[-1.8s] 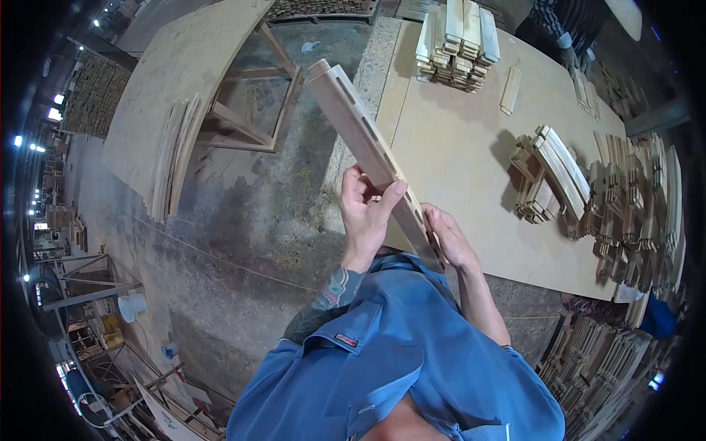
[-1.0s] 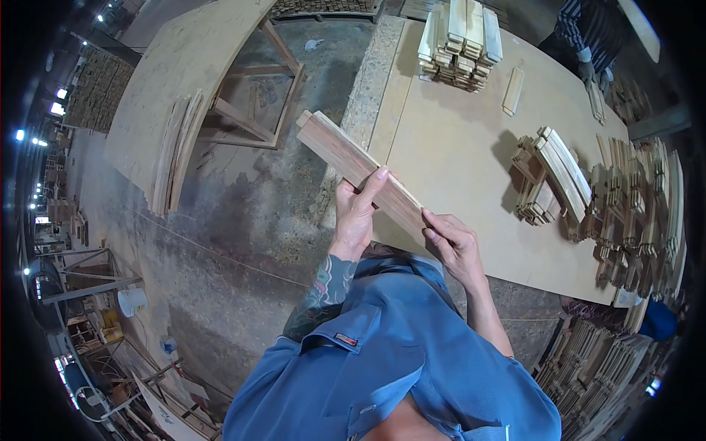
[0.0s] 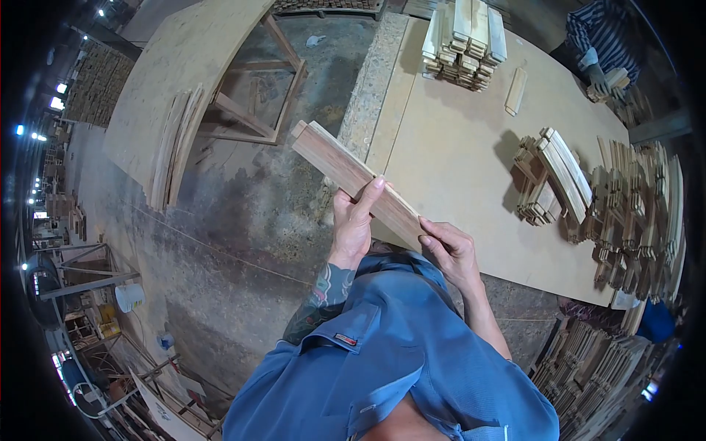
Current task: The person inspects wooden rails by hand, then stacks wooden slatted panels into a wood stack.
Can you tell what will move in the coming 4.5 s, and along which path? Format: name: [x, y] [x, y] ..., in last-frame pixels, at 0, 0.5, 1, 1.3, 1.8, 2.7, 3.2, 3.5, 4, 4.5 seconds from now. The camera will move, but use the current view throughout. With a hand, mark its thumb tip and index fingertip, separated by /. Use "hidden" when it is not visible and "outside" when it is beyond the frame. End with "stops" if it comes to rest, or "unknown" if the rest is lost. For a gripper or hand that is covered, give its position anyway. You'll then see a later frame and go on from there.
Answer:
pair of slotted wooden rails: [367, 190] [368, 188] [361, 184] [361, 182] [360, 177] [352, 167] [341, 165] [368, 195] [374, 202] [379, 214]
left hand: [378, 180]/[378, 179] [380, 179]/[379, 178] [372, 175]/[369, 174] [370, 171]/[370, 171] [370, 166]/[368, 166] [347, 150]/[340, 140] [360, 150]/[334, 118] [386, 171]/[371, 144] [381, 231]/[361, 198] [374, 257]/[358, 219]
right hand: [424, 240]/[421, 221] [424, 238]/[421, 220] [418, 234]/[414, 216] [417, 232]/[414, 213] [416, 226]/[414, 206] [415, 208]/[428, 158] [408, 209]/[415, 179] [364, 242]/[365, 230] [376, 212]/[375, 223] [423, 177]/[414, 182]

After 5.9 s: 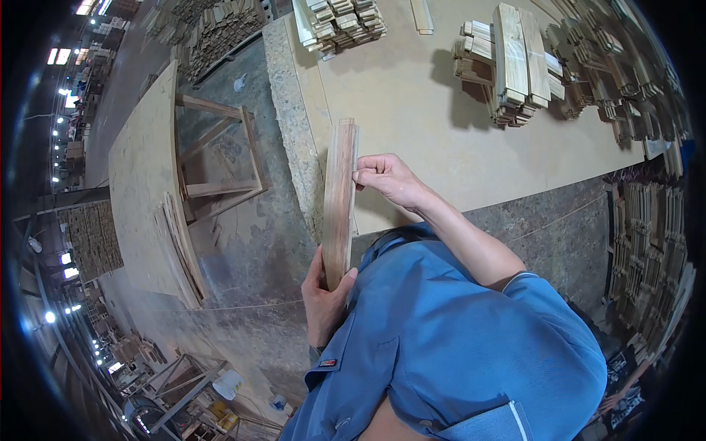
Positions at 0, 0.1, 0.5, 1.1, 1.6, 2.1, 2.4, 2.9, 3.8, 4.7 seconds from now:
pair of slotted wooden rails: [338, 229] [338, 229] [340, 229] [345, 228] [351, 233] [343, 212] [346, 169] [339, 165] hidden hidden
left hand: [355, 273]/[327, 246] [355, 272]/[327, 245] [356, 273]/[330, 245] [361, 274]/[332, 245] [363, 278]/[336, 249] [358, 230]/[334, 211] [358, 178]/[331, 165] [356, 168]/[328, 160] [477, 353]/[486, 342] [554, 298]/[548, 290]
right hand: [355, 177]/[353, 184] [355, 176]/[353, 183] [356, 175]/[356, 184] [369, 147]/[373, 117] [393, 123]/[385, 135] [403, 156]/[399, 150] [444, 205]/[442, 198] [498, 299]/[501, 290] [364, 349]/[361, 349] [553, 356]/[549, 354]

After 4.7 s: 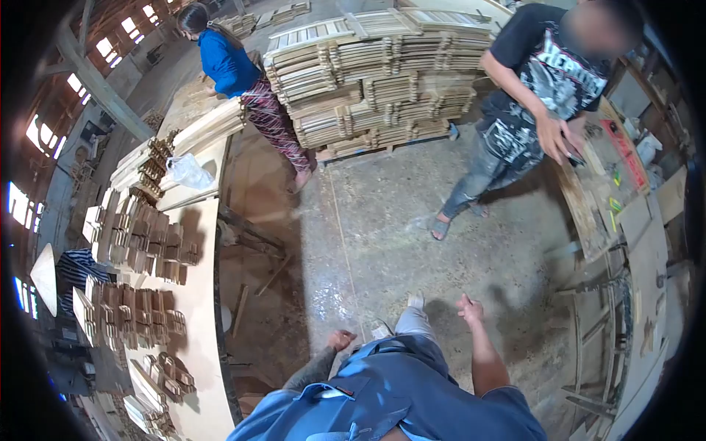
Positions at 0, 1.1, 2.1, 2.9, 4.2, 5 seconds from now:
wooden slatted panel: [309, 36] [309, 36] [307, 32] [331, 7] [339, 34] [339, 34]
left hand: [356, 334]/[351, 336] [352, 175]/[347, 182] [308, 94]/[308, 98] [311, 11]/[308, 15] [317, 32]/[316, 38] [317, 33]/[315, 38]
right hand: [460, 301]/[458, 303] [409, 189]/[408, 195] [315, 38]/[317, 31] outside [361, 17]/[361, 21] [361, 16]/[362, 21]

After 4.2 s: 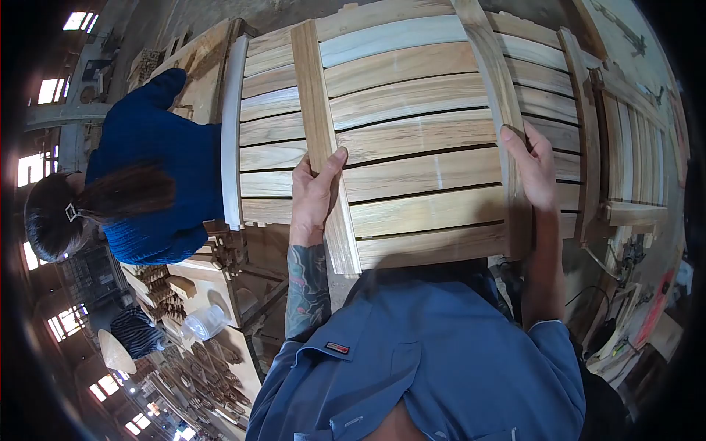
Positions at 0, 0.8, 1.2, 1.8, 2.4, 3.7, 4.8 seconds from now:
left hand: [339, 151]/[337, 146] [338, 155]/[336, 150] [316, 154]/[329, 150] [349, 176]/[335, 150] [342, 165]/[330, 146] [309, 166]/[318, 145] [293, 182]/[312, 166]
right hand: [506, 130]/[498, 124] [508, 130]/[499, 126] [508, 130]/[498, 127] [505, 131]/[496, 122] [496, 138]/[496, 128] [517, 143]/[508, 119] [542, 147]/[516, 133]

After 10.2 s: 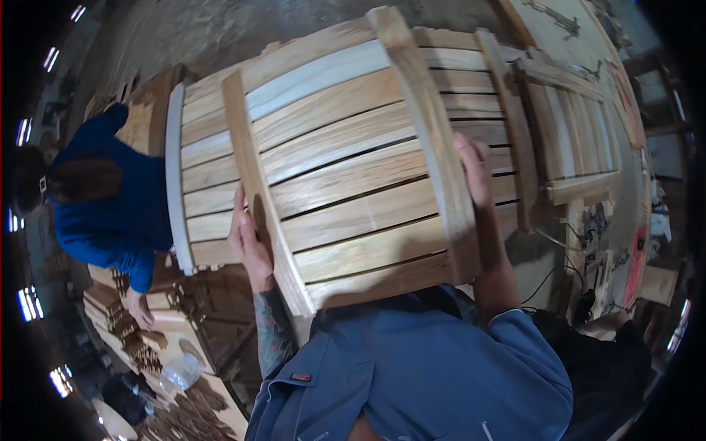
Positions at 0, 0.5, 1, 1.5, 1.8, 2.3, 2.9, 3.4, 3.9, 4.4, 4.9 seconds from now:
wooden slatted panel: [342, 165] [343, 167] [344, 165] [345, 168] [346, 166] [350, 159] [344, 149] [348, 153] [347, 156] [343, 153] [337, 141]
left hand: [242, 212]/[242, 188] [241, 214]/[239, 188] [244, 212]/[242, 188] [238, 215]/[241, 187] [242, 213]/[239, 187] [271, 211]/[247, 188] [269, 210]/[243, 189] [269, 208]/[243, 186] [268, 211]/[242, 187] [284, 212]/[247, 185] [265, 229]/[215, 194]
right hand: [456, 138]/[443, 153] [457, 160]/[460, 135] [459, 159]/[463, 134] [458, 134]/[447, 153] [462, 141]/[450, 159] [479, 168]/[445, 151] [483, 169]/[441, 147] [482, 167]/[442, 148] [479, 165]/[440, 151] [468, 154]/[450, 152] [469, 155]/[457, 148]

